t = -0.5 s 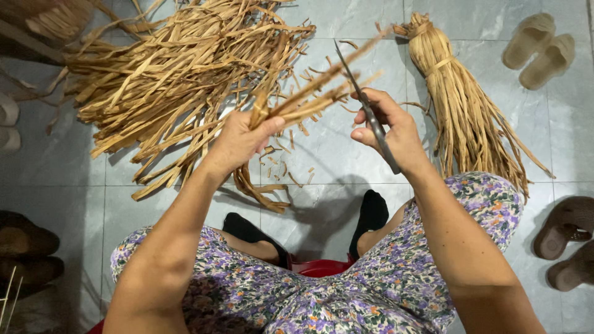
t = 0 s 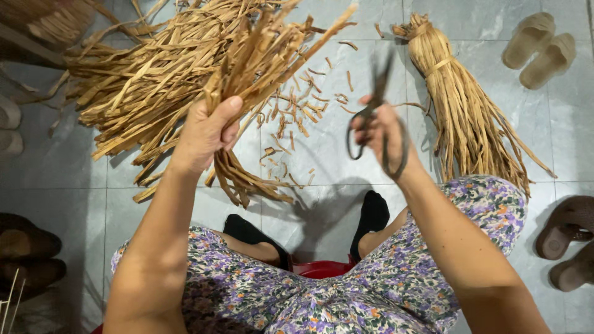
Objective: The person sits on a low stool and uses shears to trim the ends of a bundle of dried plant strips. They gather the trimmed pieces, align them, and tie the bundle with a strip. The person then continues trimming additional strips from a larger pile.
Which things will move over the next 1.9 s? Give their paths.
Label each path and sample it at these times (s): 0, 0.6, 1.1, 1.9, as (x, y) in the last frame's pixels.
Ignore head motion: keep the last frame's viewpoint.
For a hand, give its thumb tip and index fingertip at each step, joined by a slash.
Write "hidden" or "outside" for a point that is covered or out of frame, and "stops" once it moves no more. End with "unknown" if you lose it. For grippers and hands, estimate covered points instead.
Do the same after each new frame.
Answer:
handful of dried plant strips: (223, 100) (217, 119) (213, 115) (259, 165)
black metal shears: (376, 113) (374, 97) (371, 107) (367, 107)
left hand: (238, 99)/(240, 113) (237, 129)/(220, 144) (231, 122)/(219, 135) (277, 180)/(296, 155)
right hand: (384, 105)/(365, 98) (357, 114)/(360, 89) (350, 130)/(359, 91) (367, 117)/(349, 101)

